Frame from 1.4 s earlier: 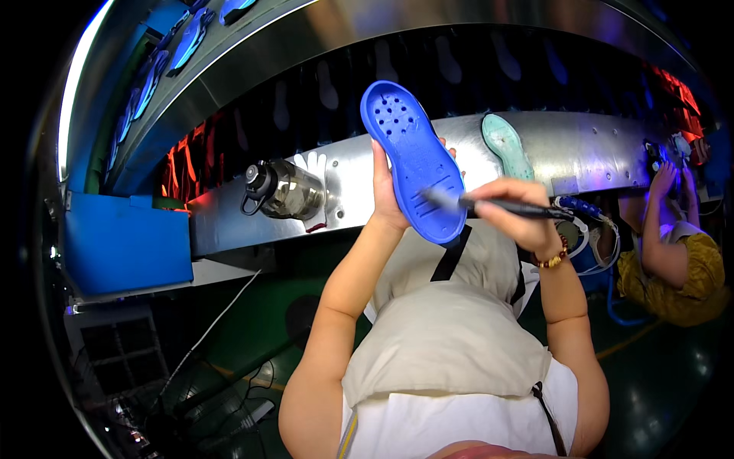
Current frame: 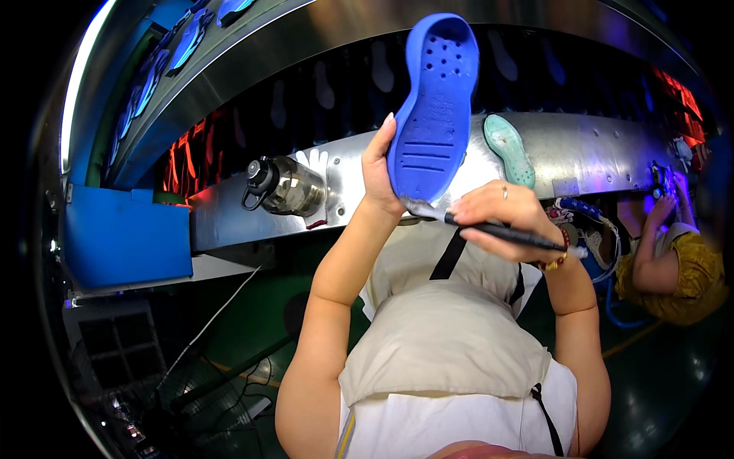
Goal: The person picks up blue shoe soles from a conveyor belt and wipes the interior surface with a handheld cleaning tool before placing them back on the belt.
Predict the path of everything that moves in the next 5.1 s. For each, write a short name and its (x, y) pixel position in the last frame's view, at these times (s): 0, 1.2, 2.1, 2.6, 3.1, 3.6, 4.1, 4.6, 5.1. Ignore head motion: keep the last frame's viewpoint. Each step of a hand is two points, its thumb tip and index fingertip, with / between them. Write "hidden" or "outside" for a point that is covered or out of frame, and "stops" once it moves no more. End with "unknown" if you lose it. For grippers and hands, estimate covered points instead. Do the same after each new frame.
black-handled brush with hose: (482, 226) (504, 202) (467, 161) (490, 137) (454, 192) (543, 160) (553, 170) (542, 170) (533, 174)
blue shoe sole: (434, 112) (447, 189) (448, 165) (439, 165) (427, 152) (422, 147) outside stops
left hand: (393, 117)/(439, 109) (427, 169)/(442, 177) (441, 161)/(456, 165) (422, 156)/(442, 159) (407, 149)/(428, 148) (379, 145)/(412, 136) outside outside outside
right hand: (471, 232)/(466, 222) (501, 216)/(489, 205) (453, 148)/(459, 166) (478, 125)/(476, 134) (444, 191)/(443, 175) (574, 149)/(551, 152) (578, 168)/(559, 164) (563, 167)/(546, 164) (554, 171)/(538, 169)

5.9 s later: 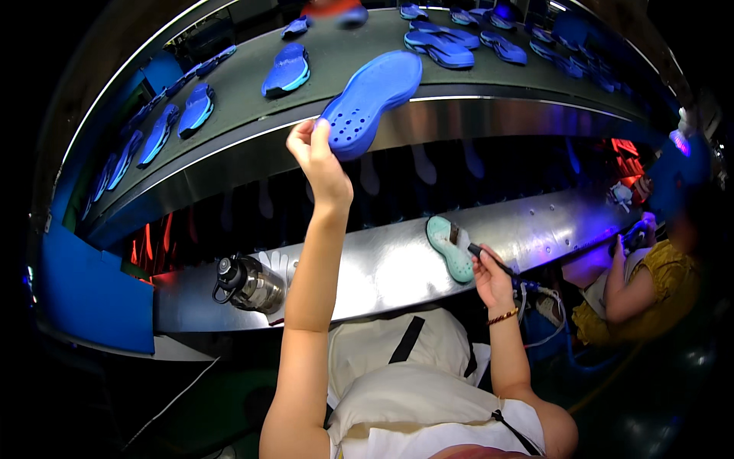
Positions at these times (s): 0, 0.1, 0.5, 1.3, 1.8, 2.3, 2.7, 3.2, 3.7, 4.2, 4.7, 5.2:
black-handled brush with hose: (479, 252) (481, 247) (453, 262) (414, 304) (427, 281) (428, 288) (445, 307) (438, 279) (440, 304) (464, 300) (457, 296) (437, 263)
blue shoe sole: (367, 101) (371, 109) (382, 272) (364, 267) (387, 272) (374, 261) (355, 248) (367, 238) (421, 253) (415, 286) (400, 274) (393, 276)
left hand: (326, 120)/(326, 116) (337, 155)/(346, 144) (361, 263)/(396, 261) (328, 257)/(373, 249) (345, 258)/(398, 251) (323, 256)/(386, 240) (304, 248)/(370, 225) (319, 241)/(379, 217) (382, 258)/(409, 258) (389, 269)/(407, 281) (350, 256)/(376, 262) (347, 248)/(400, 243)
right hand: (484, 256)/(482, 246) (488, 253)/(486, 243) (457, 261)/(451, 251) (407, 307)/(402, 298) (420, 275)/(412, 270) (423, 296)/(415, 285) (433, 317)/(425, 306) (440, 280)/(431, 273) (434, 314)/(426, 302) (458, 315)/(447, 304) (454, 310)/(446, 298) (424, 266)/(420, 258)

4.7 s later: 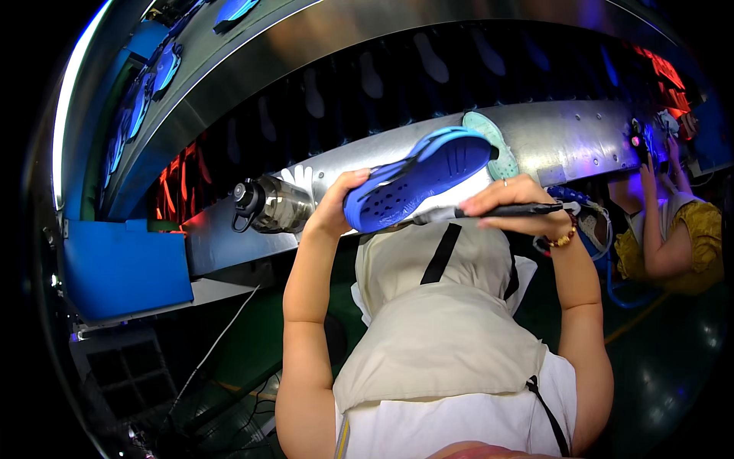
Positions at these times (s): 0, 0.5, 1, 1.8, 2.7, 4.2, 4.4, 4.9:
black-handled brush with hose: (487, 211) (463, 168) (462, 188) (465, 187) (471, 196) (469, 168) (491, 129) (523, 163)
blue shoe sole: (419, 181) (413, 184) (406, 180) (395, 134) (401, 117) (432, 164) (428, 159) outside
left hand: (355, 165)/(391, 168) (358, 154)/(420, 143) (339, 155)/(410, 135) (357, 149)/(401, 125) (367, 128)/(402, 109) (397, 153)/(432, 156) (396, 150)/(430, 150) outside
right hand: (483, 228)/(474, 214) (448, 172)/(443, 162) (445, 205)/(442, 191) (466, 191)/(457, 181) (466, 204)/(459, 192) (460, 170)/(456, 164) (478, 125)/(477, 124) (528, 156)/(519, 157)

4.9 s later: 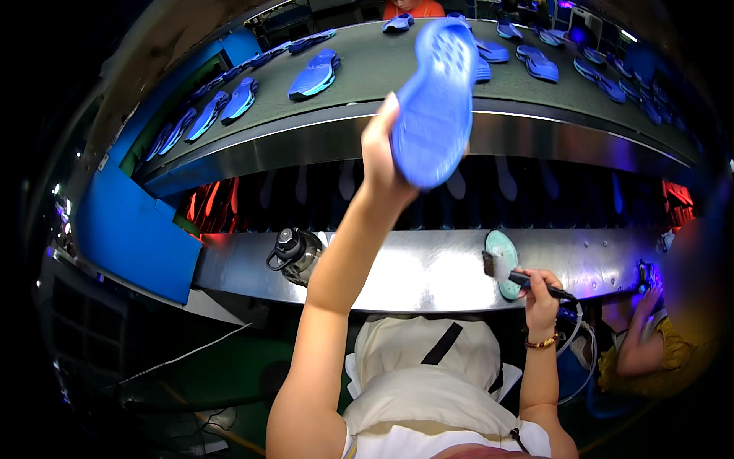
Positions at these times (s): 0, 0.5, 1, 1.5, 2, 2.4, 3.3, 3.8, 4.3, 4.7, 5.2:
black-handled brush with hose: (528, 280) (513, 285) (511, 279) (491, 280) (508, 275) (526, 276) (492, 254) (480, 312) (488, 281) (483, 308) (492, 295)
blue shoe sole: (436, 103) (357, 73) stops
blue shoe sole: (479, 69) (479, 69) (470, 46) (493, 52) (562, 80) (525, 116) (461, 282) (439, 274) (453, 277) (437, 254) (439, 241)
left hand: (391, 96)/(442, 88) (427, 61)/(397, 51) (459, 67)/(446, 60) (444, 64)/(437, 57) (474, 83)/(467, 72) (414, 127)/(412, 115) (425, 259)/(471, 265) (401, 254)/(447, 260) (408, 252)/(462, 259) (382, 238)/(447, 236) (377, 226)/(441, 221)
right hand: (533, 275)/(525, 275) (515, 279)/(509, 278) (513, 273)/(506, 274) (496, 274)/(487, 273) (512, 270)/(503, 270) (528, 269)/(521, 266) (486, 253)/(483, 247) (471, 315)/(466, 305) (477, 292)/(472, 284) (474, 319)/(470, 306) (483, 311)/(477, 298)

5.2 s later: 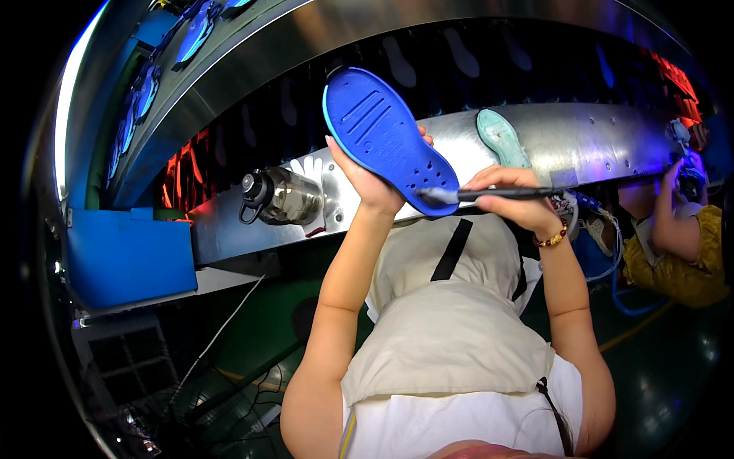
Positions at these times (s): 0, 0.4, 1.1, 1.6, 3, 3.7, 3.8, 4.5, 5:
black-handled brush with hose: (487, 194) (482, 189) (507, 215) (520, 205) (495, 210) (499, 190) (496, 184) (505, 201) (513, 214)
blue shoe sole: (388, 141) (405, 125) (469, 190) (448, 185) (418, 156) (421, 128) (443, 111) (449, 104) (490, 160)
left hand: (323, 142)/(399, 113) (356, 139)/(423, 116) (439, 176)/(459, 187) (398, 163)/(430, 178) (362, 139)/(431, 121) (367, 124)/(430, 104) (391, 134)/(439, 109) (403, 121)/(441, 104) (450, 141)/(477, 149)
right hand: (479, 216)/(469, 201) (485, 185)/(473, 179) (502, 238)/(490, 221) (509, 218)/(500, 200) (484, 222)/(478, 206) (505, 190)/(496, 180) (505, 189)/(494, 178) (499, 206)/(490, 193) (508, 230)/(497, 216)

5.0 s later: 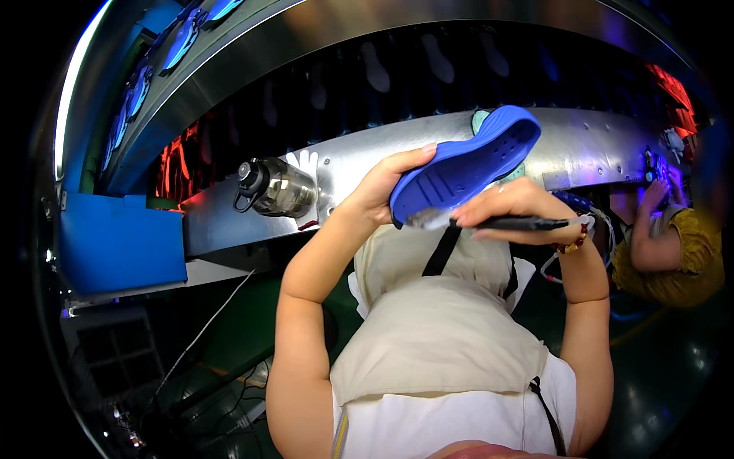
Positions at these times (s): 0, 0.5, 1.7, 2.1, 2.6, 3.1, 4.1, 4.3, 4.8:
black-handled brush with hose: (487, 221) (511, 199) (505, 174) (503, 177) (503, 171) (506, 173) (514, 163) stops
blue shoe sole: (464, 168) (449, 186) outside outside stops
left hand: (428, 146)/(457, 153) (428, 166)/(445, 172) outside (278, 35)/(305, 36) outside outside outside outside outside
right hand: (482, 237)/(471, 223) (501, 221)/(489, 209) (518, 164)/(506, 167) (514, 168)/(505, 170) (515, 165)/(504, 164) (517, 167)/(507, 166) (523, 161)/(515, 157) (526, 159)/(517, 154) (513, 163)/(512, 153)

